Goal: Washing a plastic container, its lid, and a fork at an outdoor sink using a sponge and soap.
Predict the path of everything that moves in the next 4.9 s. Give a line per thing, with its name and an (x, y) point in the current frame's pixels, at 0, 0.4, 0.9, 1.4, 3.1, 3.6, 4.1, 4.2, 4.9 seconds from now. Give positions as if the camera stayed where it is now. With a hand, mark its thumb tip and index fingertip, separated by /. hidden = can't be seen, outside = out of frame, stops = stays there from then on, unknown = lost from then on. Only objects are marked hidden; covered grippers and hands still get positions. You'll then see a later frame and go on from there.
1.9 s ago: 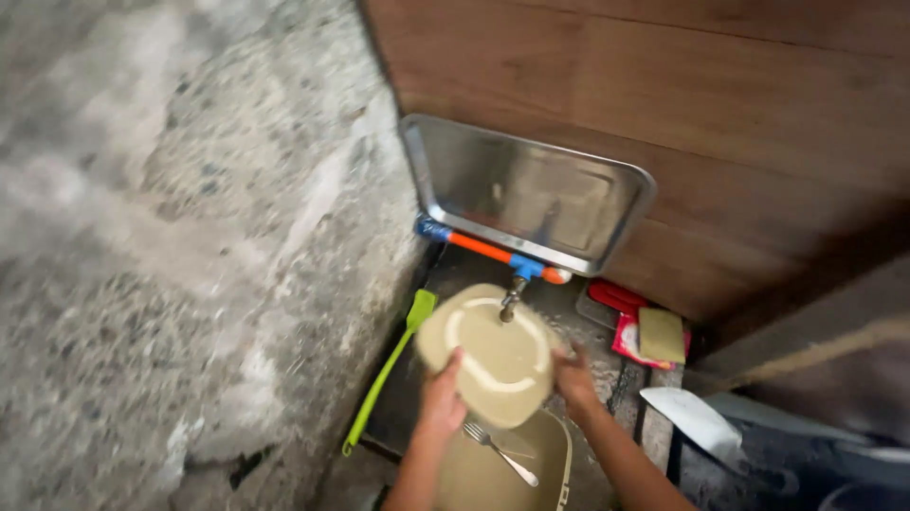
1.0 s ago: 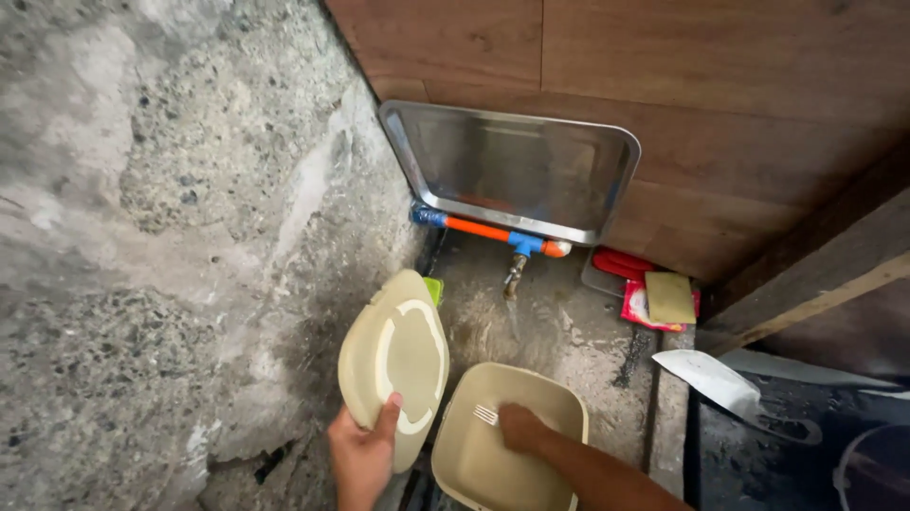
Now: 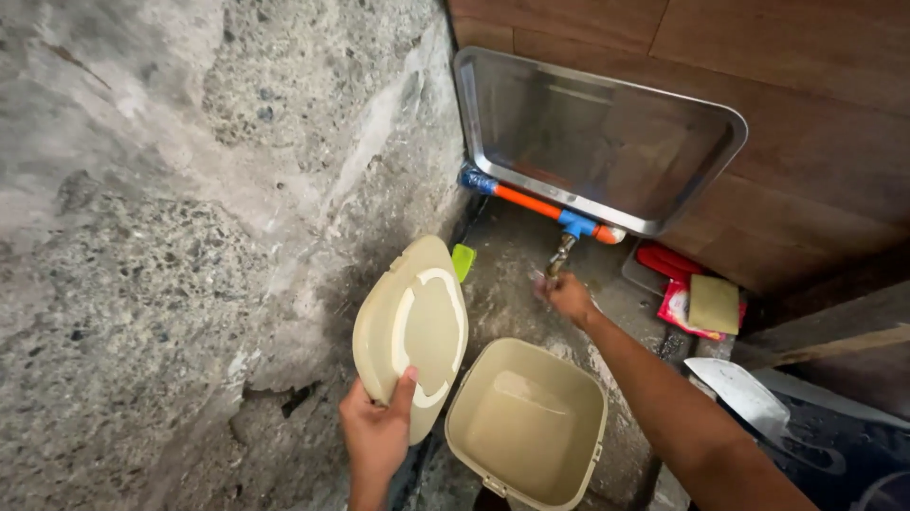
beige plastic lid with white handles: (412, 335) (412, 331) (413, 332) (424, 331) hidden hidden (394, 351) (398, 354) (388, 389)
beige square plastic container: (526, 423) (526, 423) (526, 423) (526, 423) (538, 302) (512, 275) (542, 301) (549, 293) (578, 335)
metal fork: (552, 287) (545, 291) (537, 284) (547, 291) (594, 346) (566, 317) (600, 347) (604, 342) (640, 383)
right hand: (538, 279)/(534, 288) (535, 295)/(527, 289) (537, 294)/(531, 290) (546, 292)/(543, 300) (584, 337)/(585, 332) (557, 307)/(554, 317) (587, 339)/(588, 335) (591, 336)/(590, 331) (628, 378)/(623, 368)

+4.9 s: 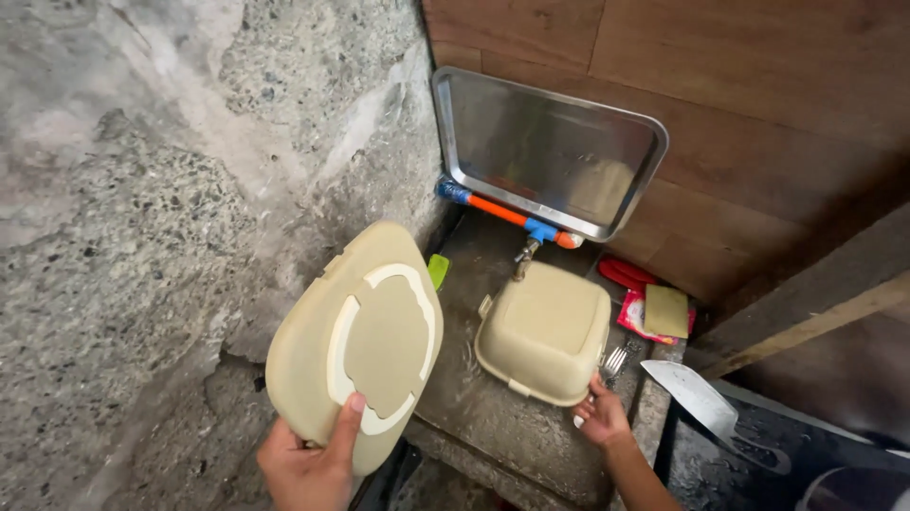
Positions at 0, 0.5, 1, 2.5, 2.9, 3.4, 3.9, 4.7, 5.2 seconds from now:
beige plastic lid with white handles: (360, 345) (339, 359) (331, 358) (336, 370) (317, 374) (322, 374) (334, 367) (348, 380) (295, 376)
beige square plastic container: (543, 334) (549, 369) (526, 319) (508, 411) (505, 408) (505, 408) (505, 408) (505, 408) (497, 345)
metal fork: (601, 382) (596, 400) (544, 394) hidden (502, 297) (509, 291) (532, 295) (617, 371) (582, 389)
left hand: (356, 400)/(339, 403) (333, 412)/(310, 411) (328, 408)/(307, 410) (333, 426)/(316, 433) (317, 429)/(292, 447) (322, 427)/(299, 432) (333, 422)/(309, 419) (344, 418)/(329, 413) (305, 441)/(286, 445)
right hand: (591, 377)/(587, 369) (590, 407)/(588, 393) (564, 383)/(545, 371) (507, 501)/(502, 454) (507, 293)/(504, 314) (514, 300)/(506, 289) (527, 285)/(528, 290) (589, 405)/(561, 389) (556, 363)/(553, 362)

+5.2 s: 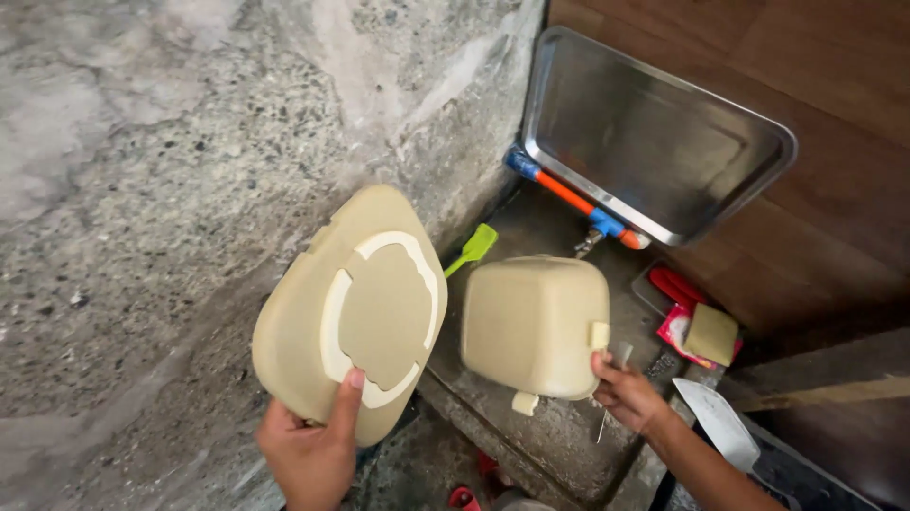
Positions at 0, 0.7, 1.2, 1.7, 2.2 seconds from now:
beige plastic lid with white handles: (354, 312) (262, 407) (258, 497) (450, 383) (542, 410)
beige square plastic container: (536, 326) (530, 363) (514, 420) (536, 412) (536, 412)
metal fork: (613, 390) hidden hidden (518, 442) hidden
left hand: (355, 377)/(334, 376) (271, 484)/(244, 481) outside (419, 403)/(378, 379) (490, 418)/(455, 400)
right hand: (594, 358)/(589, 357) (609, 423)/(576, 406) (538, 503)/(549, 487) (554, 383)/(541, 387) (575, 375)/(583, 362)

